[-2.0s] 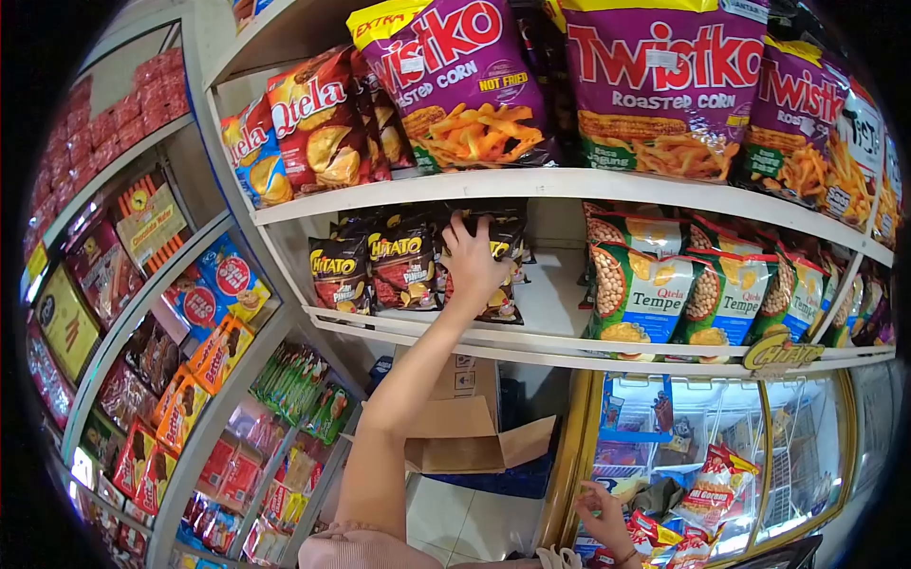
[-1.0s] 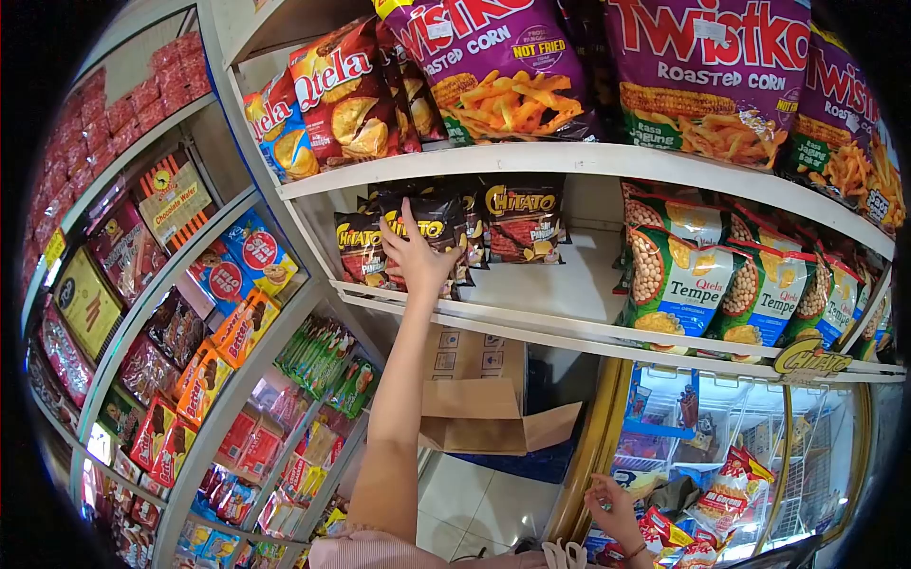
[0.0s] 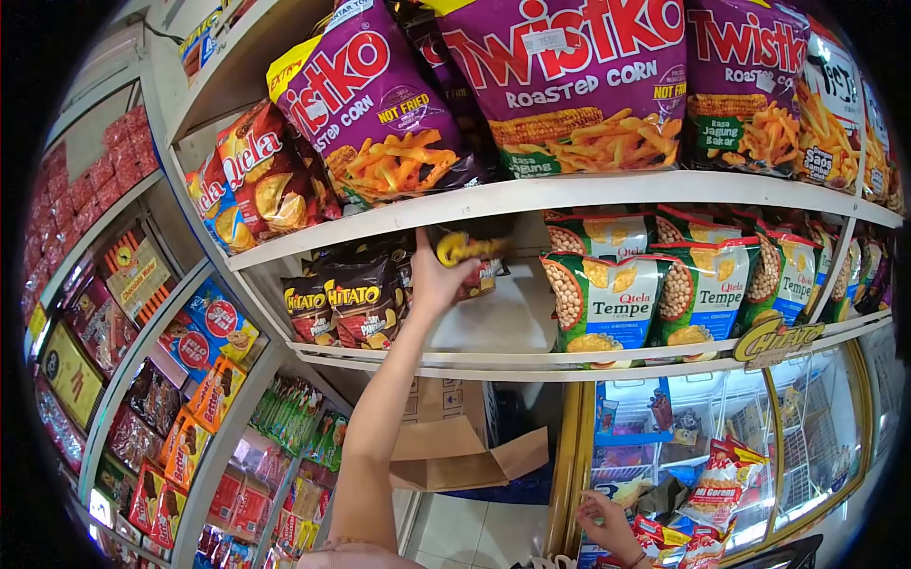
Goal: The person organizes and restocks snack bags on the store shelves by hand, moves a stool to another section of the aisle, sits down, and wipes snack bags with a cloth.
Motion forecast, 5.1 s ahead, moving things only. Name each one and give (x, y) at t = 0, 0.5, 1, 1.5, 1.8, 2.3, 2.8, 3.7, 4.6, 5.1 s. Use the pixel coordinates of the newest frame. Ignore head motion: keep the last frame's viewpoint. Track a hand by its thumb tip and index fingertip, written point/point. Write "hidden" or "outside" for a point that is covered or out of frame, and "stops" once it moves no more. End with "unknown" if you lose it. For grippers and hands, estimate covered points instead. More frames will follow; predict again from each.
dark brown Chitato chip bag: (473, 245) (453, 438) (332, 356) (307, 265) (304, 263) (311, 260) (306, 267) (291, 267) stops
dark brown Chitato chip bag: (481, 276) (481, 276) (481, 276) (449, 252) (465, 252) (426, 250) (373, 256) (344, 256) (290, 274) (290, 274)
dark brown Chitato chip bag: hidden hidden hidden hidden hidden hidden hidden (436, 244) (428, 244) (353, 280)
left hand: (474, 263)/(435, 223) (426, 466)/(361, 392) (296, 402)/(281, 381) (284, 258)/(279, 265) (318, 249)/(302, 237) (334, 252)/(311, 231) (329, 261)/(314, 243) (385, 307)/(361, 267) (372, 324)/(350, 300) (396, 327)/(344, 292)
right hand: (581, 515)/(584, 495) (472, 493)/(513, 414) (340, 378)/(355, 350) (451, 238)/(507, 217) (464, 250)/(494, 222) (456, 215)/(488, 206) (431, 200)/(426, 209) (375, 226)/(385, 212) (454, 206)/(470, 189) (414, 220)/(403, 229)

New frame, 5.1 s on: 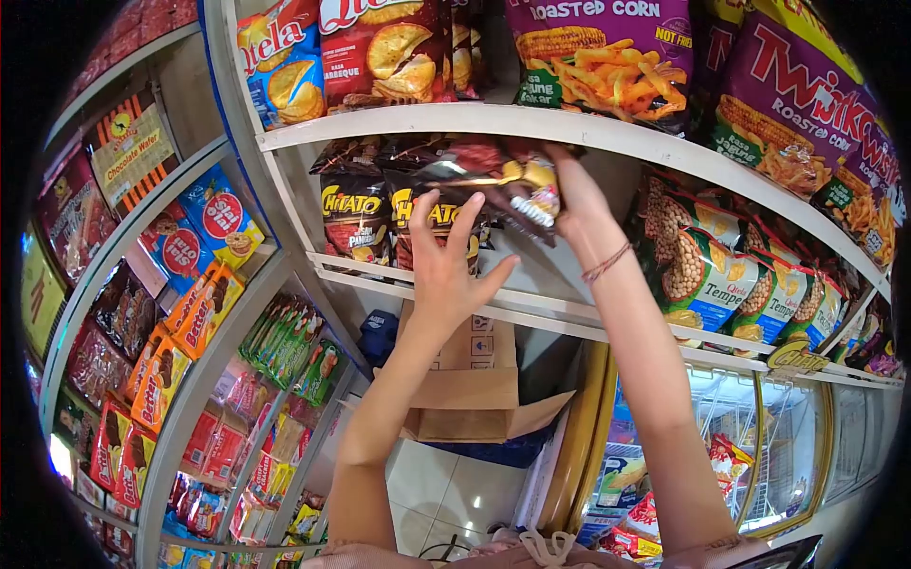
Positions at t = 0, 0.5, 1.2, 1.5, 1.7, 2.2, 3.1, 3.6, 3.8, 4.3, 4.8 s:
dark brown Chitato chip bag: (498, 185) (375, 161) (392, 151) (399, 151) (412, 152) hidden hidden hidden hidden hidden hidden
red and white Spix Mi Goreng bag: hidden hidden hidden hidden hidden (687, 541) (643, 546) (662, 533) (693, 537) (715, 541) (715, 541)
red and white Spix Mi Goreng bag: hidden hidden hidden hidden hidden hidden (695, 535) (695, 535) (695, 535) (706, 547) (725, 549)
left hand: (509, 255)/(474, 196) (404, 183)/(360, 159) (412, 157)/(387, 139) (413, 160)/(384, 136) (399, 166)/(385, 128) (404, 155)/(404, 134) (608, 555)/(614, 525) (613, 522)/(618, 513) (642, 527)/(648, 516) (674, 531)/(668, 517) (696, 530)/(695, 528)
right hand: (541, 141)/(521, 147) (431, 132)/(434, 137) (455, 165)/(458, 124) (451, 163)/(457, 127) (450, 181)/(455, 159) (566, 487)/(562, 459) (624, 552)/(655, 539) (630, 557)/(668, 532) (638, 551)/(654, 528) (712, 554)/(720, 543) (732, 554)/(738, 539)

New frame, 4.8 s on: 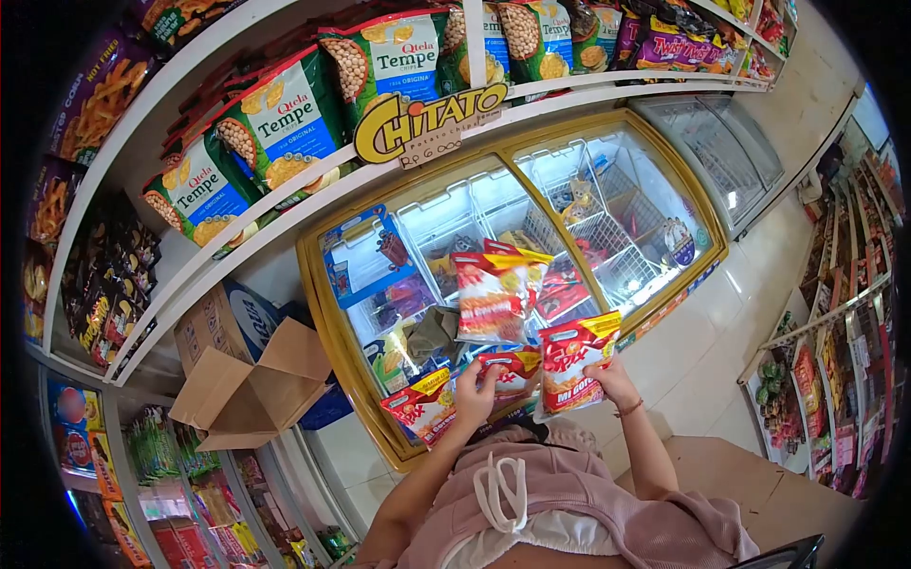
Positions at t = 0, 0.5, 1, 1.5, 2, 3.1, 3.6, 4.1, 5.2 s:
red and white Spix Mi Goreng bag: (576, 363) (499, 364) (481, 384) (458, 409) (450, 386) (456, 357) (429, 380) (370, 407) (135, 232)
red and white Spix Mi Goreng bag: (510, 373) (448, 349) (453, 349) (418, 379) (404, 372) (425, 289) (399, 333) (331, 357) (110, 217)
left hand: (497, 367)/(497, 364) (434, 346)/(433, 343) (436, 346)/(437, 338) (387, 382)/(385, 375) (390, 380)/(387, 369) (471, 403)/(394, 333) (436, 416)/(389, 375) (376, 428)/(330, 396) (122, 217)/(122, 211)
right hand: (581, 369)/(581, 346) (518, 377)/(504, 335) (507, 392)/(485, 341) (479, 424)/(451, 352) (471, 390)/(452, 350) (476, 352)/(460, 330) (456, 411)/(455, 330) (439, 394)/(432, 346) (430, 396)/(433, 373)

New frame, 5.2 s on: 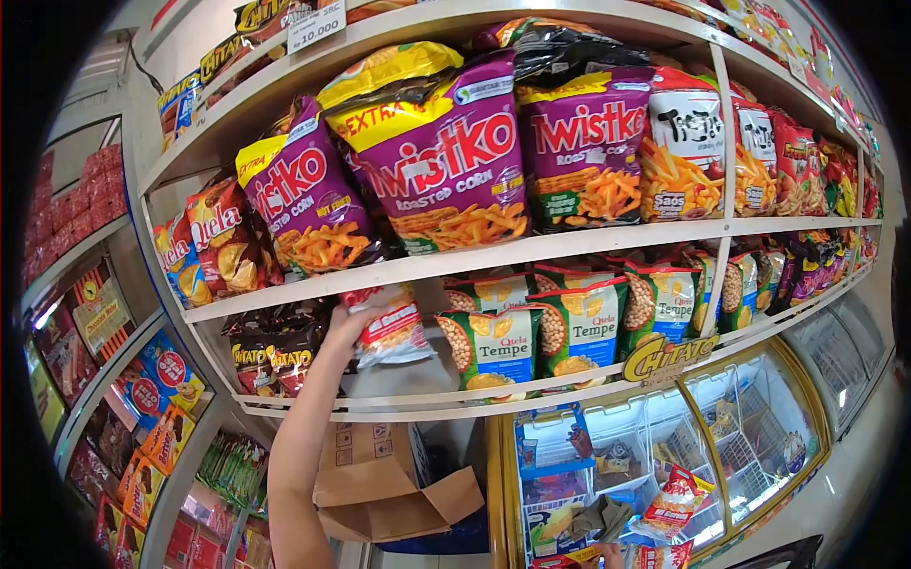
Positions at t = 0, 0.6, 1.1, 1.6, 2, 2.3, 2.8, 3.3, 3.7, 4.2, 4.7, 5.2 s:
red and white Spix Mi Goreng bag: (389, 330) (394, 312) (386, 308) (384, 311) (379, 306) (417, 322) (417, 322) (417, 322) (417, 322) (417, 322) hidden hidden
purple Twistko roasted corn bag: (562, 50) (562, 50) (562, 50) (562, 50) (562, 50) (562, 50) (590, 50) (589, 42) (615, 35) (734, 97) (700, 476) (740, 501)
purple Twistko roasted corn bag: (587, 149) (587, 149) (587, 149) (587, 149) (587, 149) (587, 149) (587, 149) (593, 146) (591, 142) (758, 259) (743, 480) (743, 486)
left hand: (385, 309)/(377, 300) (398, 304)/(380, 281) (432, 325)/(438, 319) (398, 325)/(404, 322) (407, 337)/(424, 323) (409, 399)/(414, 367) (566, 68)/(593, 18) (556, 47)/(587, 3) (577, 39)/outside (665, 95)/(756, 45) (660, 525)/(694, 524) (700, 556)/(732, 546)
right hand: (585, 562)/(593, 546) (584, 555)/(601, 538) (582, 558)/(595, 541) (588, 559)/(600, 545) (586, 560)/(599, 550) (597, 558)/(613, 544) (599, 532)/(616, 507) (637, 183)/(682, 112) (612, 156)/(658, 110) (757, 276)/(803, 258) (731, 488)/(746, 470) (743, 530)/(763, 494)

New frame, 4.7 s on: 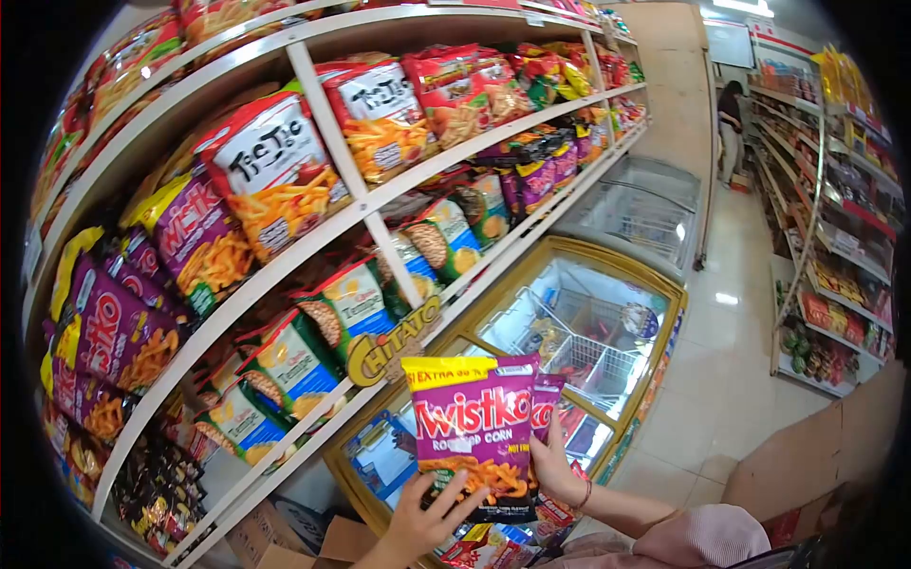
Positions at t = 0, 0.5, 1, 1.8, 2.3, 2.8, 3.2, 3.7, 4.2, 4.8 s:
purple Twistko roasted corn bag: (474, 438) (549, 433) (582, 464) (595, 484) (703, 357) (641, 324) (638, 280) (644, 246) (643, 237) (646, 182)
purple Twistko roasted corn bag: (545, 408) (553, 411) (561, 414) hidden hidden hidden (605, 275) (616, 248) (618, 237) (621, 159)
left hand: (450, 505)/(481, 493) (538, 505)/(567, 481) (571, 508)/(529, 457) (588, 513)/(556, 472) (710, 370)/(670, 348) (654, 326)/(622, 321) (651, 288)/(616, 282) (660, 239)/(629, 235) (662, 224)/(621, 206) (646, 248)/(628, 229)
right hand: (521, 431)/(539, 400) (574, 457)/(588, 404) (602, 481)/(595, 459) (625, 500)/(615, 451) (724, 371)/(704, 346) (667, 335)/(648, 303) (660, 290)/(631, 274) (661, 268)/(632, 260) (656, 245)/(632, 236) (635, 186)/(623, 168)

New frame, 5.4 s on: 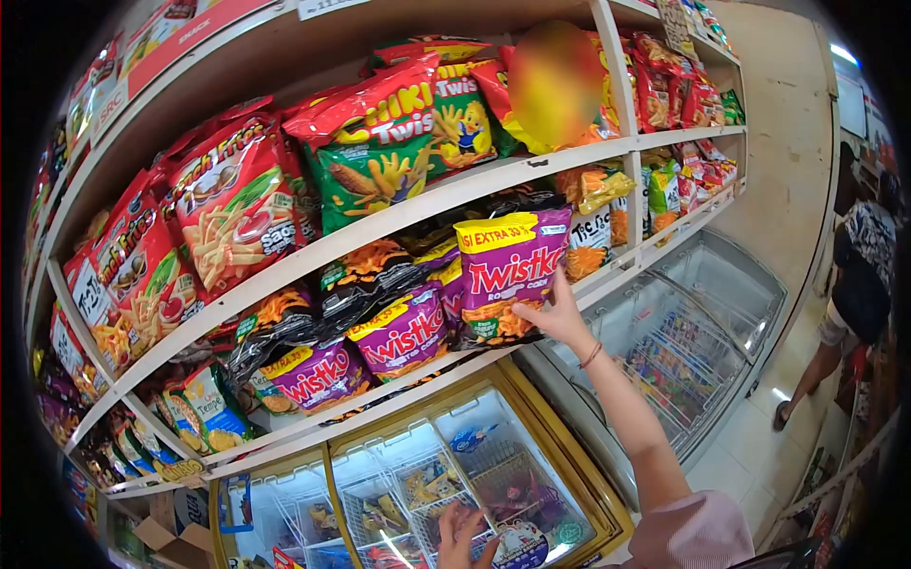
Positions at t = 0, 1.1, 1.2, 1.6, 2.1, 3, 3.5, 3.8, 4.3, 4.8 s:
purple Twistko roasted corn bag: (512, 275) (558, 243) (554, 241) (540, 238) (547, 241) (544, 238) (539, 233) (547, 239) (550, 244) (552, 248)
left hand: (491, 540)/(481, 511) (508, 539)/(505, 515) (509, 539)/(506, 515) (508, 519)/(510, 492) (533, 309)/(524, 283) (533, 335)/(532, 306) (501, 296)/(502, 259) (531, 259)/(503, 205) (538, 240)/(521, 208) (541, 267)/(530, 249)
right hand: (512, 307)/(537, 251) (560, 270)/(563, 238) (557, 266)/(561, 236) (550, 267)/(552, 232) (548, 281)/(586, 212) (526, 287)/(519, 254) (517, 286)/(514, 250) (533, 298)/(526, 266) (544, 322)/(538, 300) (554, 314)/(553, 295)

